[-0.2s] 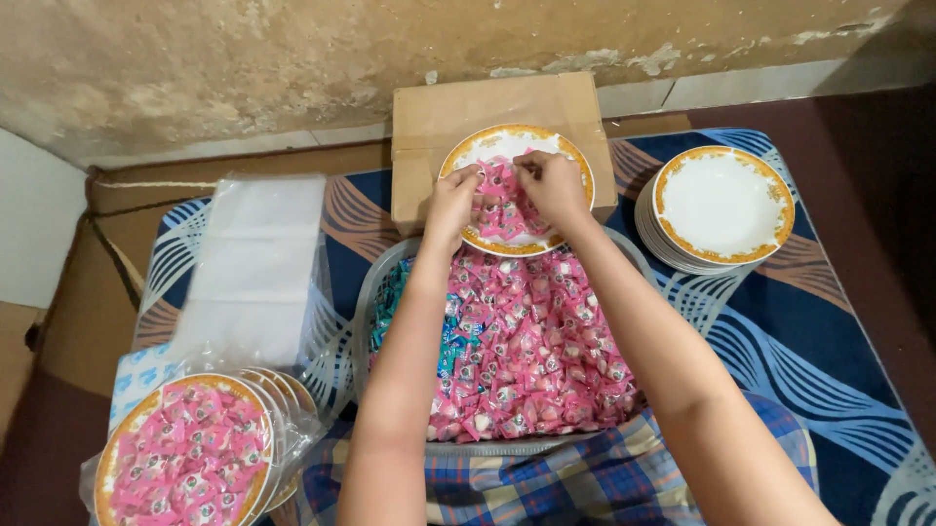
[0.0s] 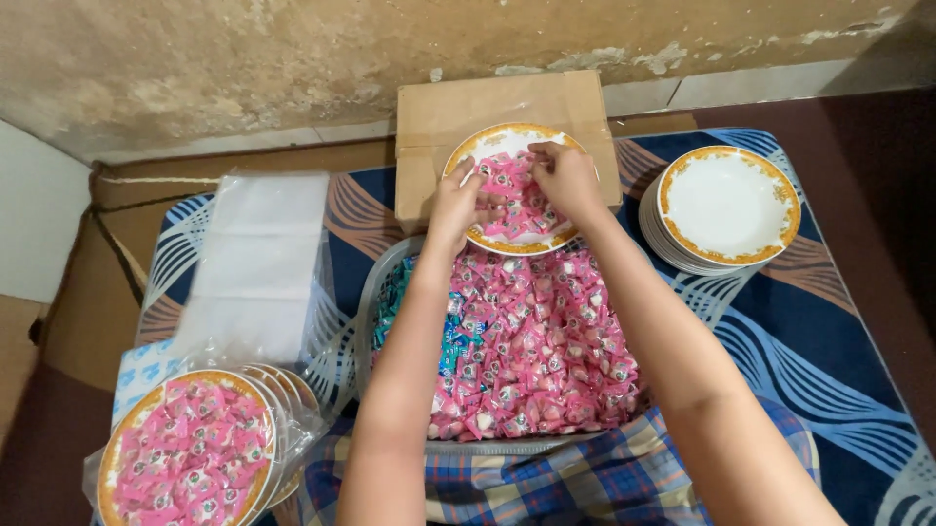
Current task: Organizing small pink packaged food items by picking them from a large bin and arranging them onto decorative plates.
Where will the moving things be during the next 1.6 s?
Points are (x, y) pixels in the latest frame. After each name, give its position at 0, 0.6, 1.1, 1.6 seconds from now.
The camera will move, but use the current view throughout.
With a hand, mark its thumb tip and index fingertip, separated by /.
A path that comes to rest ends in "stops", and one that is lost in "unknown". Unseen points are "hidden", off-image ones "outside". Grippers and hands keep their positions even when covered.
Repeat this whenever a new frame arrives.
left hand: (483, 178)/(470, 165) (535, 357)/(541, 324) (533, 352)/(548, 335) (503, 316)/(509, 311)
right hand: (534, 165)/(529, 150) (630, 255)/(625, 242) (571, 355)/(566, 330) (591, 320)/(583, 310)

